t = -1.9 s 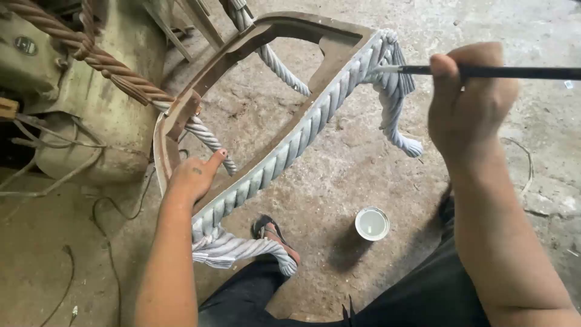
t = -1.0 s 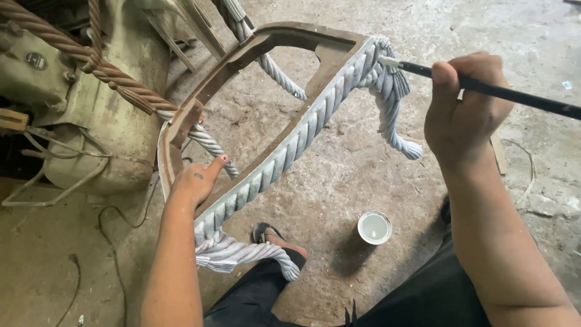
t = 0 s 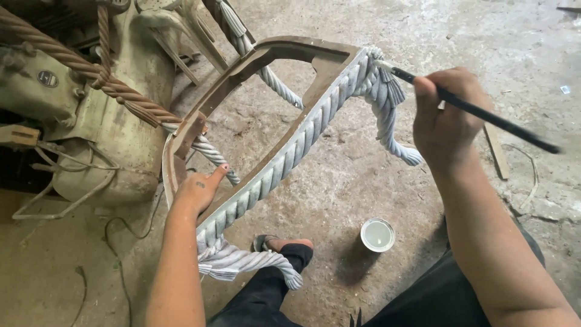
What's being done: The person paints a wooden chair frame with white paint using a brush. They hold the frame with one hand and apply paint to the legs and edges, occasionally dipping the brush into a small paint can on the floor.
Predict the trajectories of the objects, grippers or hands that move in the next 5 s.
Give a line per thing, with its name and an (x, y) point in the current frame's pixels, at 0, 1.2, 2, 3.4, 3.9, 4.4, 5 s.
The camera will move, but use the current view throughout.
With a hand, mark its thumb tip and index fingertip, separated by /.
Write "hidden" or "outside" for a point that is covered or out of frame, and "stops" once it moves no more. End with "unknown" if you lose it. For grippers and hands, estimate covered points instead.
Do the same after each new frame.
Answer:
rope-carved wooden chair frame: (284, 160) (282, 161) (283, 161) (285, 164) (287, 163) (299, 168) (305, 168)
long black-handled paintbrush: (468, 107) (451, 125) (452, 127) (470, 109) (474, 105) (497, 74) (472, 61)
left hand: (226, 163)/(202, 191) (231, 167)/(216, 191) (230, 167)/(217, 191) (228, 163)/(205, 190) (229, 164)/(206, 193) (237, 171)/(214, 199) (238, 171)/(217, 203)
right hand: (419, 83)/(426, 82) (407, 100)/(412, 97) (414, 101)/(413, 105) (433, 89)/(428, 91) (430, 85)/(429, 86) (450, 62)/(451, 66) (436, 53)/(447, 57)

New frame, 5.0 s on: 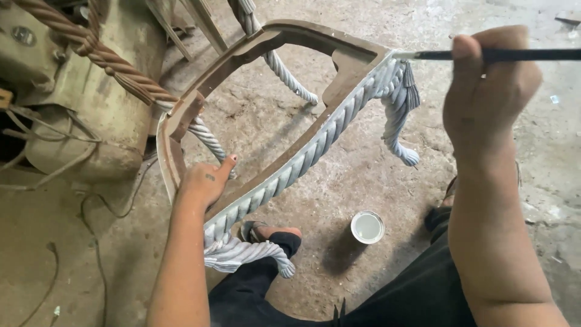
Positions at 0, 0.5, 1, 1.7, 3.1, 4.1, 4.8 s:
rope-carved wooden chair frame: (305, 156) (307, 154) (306, 154) (301, 153) (290, 149) (261, 151) (279, 143)
long black-handled paintbrush: (497, 55) (485, 51) (482, 49) (481, 67) (465, 105) (378, 230) (390, 212)
left hand: (235, 154)/(210, 185) (233, 151)/(210, 186) (233, 151)/(208, 186) (232, 150)/(208, 185) (226, 145)/(205, 181) (214, 128)/(193, 161) (224, 133)/(204, 160)
right hand: (463, 43)/(469, 50) (464, 39)/(472, 46) (460, 36)/(469, 42) (436, 54)/(443, 59) (442, 84)/(423, 115) (376, 235)/(371, 226) (387, 206)/(384, 212)

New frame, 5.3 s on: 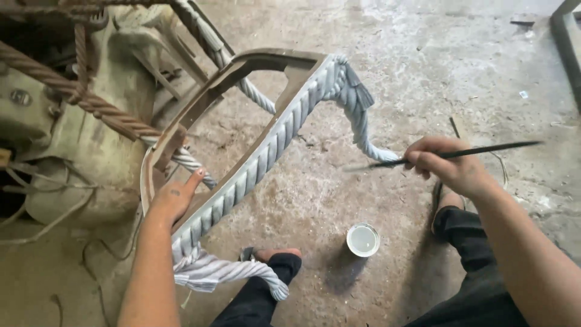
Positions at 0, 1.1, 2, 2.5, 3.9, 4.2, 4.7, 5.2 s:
long black-handled paintbrush: (445, 155) (447, 128) (442, 133) (436, 141) (414, 160) (416, 156) (392, 172) (394, 172)
right hand: (411, 154)/(402, 158) (415, 108)/(404, 102) (412, 115)/(401, 109) (402, 124)/(390, 118) (390, 141)/(381, 139) (396, 133)/(385, 129) (377, 152)/(370, 150) (376, 154)/(369, 150)

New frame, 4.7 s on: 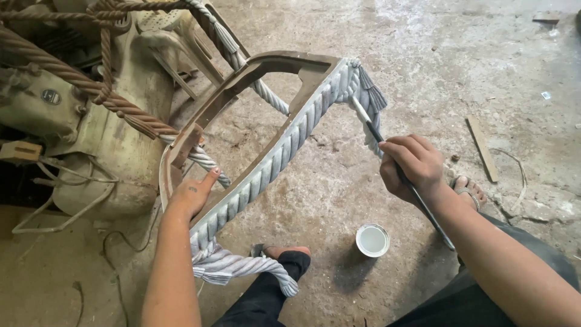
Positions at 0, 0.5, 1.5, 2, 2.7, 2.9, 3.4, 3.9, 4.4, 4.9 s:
long black-handled paintbrush: (401, 172) (403, 171) (388, 177) (437, 149) (437, 148) (413, 160) (423, 155) (409, 172) (417, 153) (409, 180)
right hand: (386, 152)/(379, 150) (385, 153)/(378, 150) (371, 162)/(367, 157) (416, 122)/(410, 117) (402, 120)/(399, 116) (389, 134)/(384, 134) (396, 128)/(390, 127) (386, 150)/(383, 154) (397, 129)/(392, 126) (384, 158)/(382, 161)

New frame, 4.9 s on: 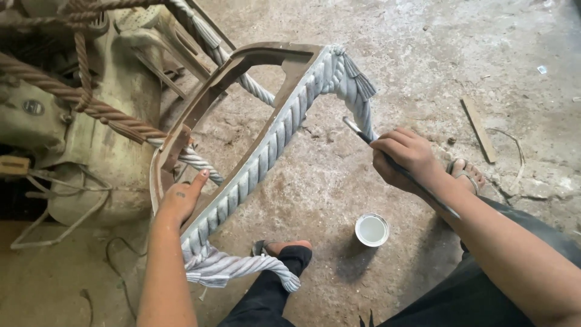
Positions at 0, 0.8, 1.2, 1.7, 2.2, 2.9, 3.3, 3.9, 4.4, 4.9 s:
rope-carved wooden chair frame: (260, 159) (256, 154) (255, 155) (254, 153) (237, 153) (234, 156) (237, 138) (239, 125) (231, 126) (230, 130)
long black-handled paintbrush: (401, 168) (396, 158) (403, 160) (392, 178) (383, 216) (379, 208) (384, 206) (405, 177) (404, 141) (400, 149)
left hand: (208, 168)/(199, 197) (207, 170)/(200, 200) (205, 169)/(199, 198) (204, 168)/(196, 196) (191, 159)/(178, 185) (191, 152)/(183, 187) (190, 151)/(177, 183) (188, 152)/(176, 176) (187, 148)/(172, 176) (185, 148)/(172, 178)
right hand: (375, 147)/(373, 150) (376, 134)/(374, 135) (378, 142)/(376, 141) (372, 164)/(373, 163) (375, 217)/(375, 219) (375, 209)/(371, 214) (376, 207)/(377, 214) (386, 179)/(373, 177) (391, 131)/(388, 125) (386, 136)/(380, 135)

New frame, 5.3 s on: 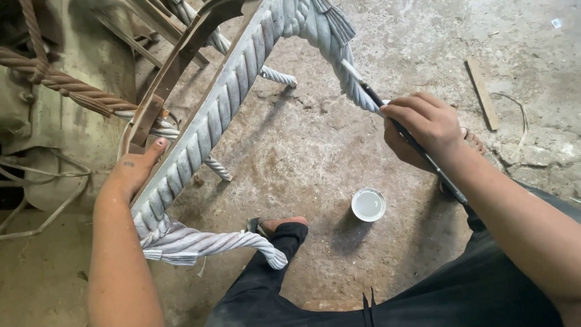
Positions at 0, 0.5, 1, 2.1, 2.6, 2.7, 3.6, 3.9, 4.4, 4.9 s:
rope-carved wooden chair frame: (214, 111) (214, 111) (220, 112) (236, 116) (238, 117) (236, 117) (229, 117) (227, 117) (220, 116) (204, 109)
long black-handled paintbrush: (404, 132) (403, 129) (402, 141) (400, 122) (401, 146) (406, 141) (402, 130) (407, 135) (409, 139) (393, 120)
left hand: (164, 136)/(155, 169) (164, 136)/(155, 167) (169, 141)/(159, 169) (175, 142)/(159, 182) (184, 146)/(173, 174) (179, 148)/(169, 175) (179, 145)/(170, 174) (177, 144)/(168, 170) (170, 144)/(159, 168) (159, 131)/(143, 160)
right hand: (387, 115)/(383, 114) (387, 113)/(383, 111) (384, 122)/(380, 123) (388, 94)/(379, 98) (381, 125)/(380, 127) (386, 123)/(384, 123) (387, 110)/(382, 112) (389, 110)/(385, 114) (390, 117)/(389, 120) (384, 102)/(379, 102)

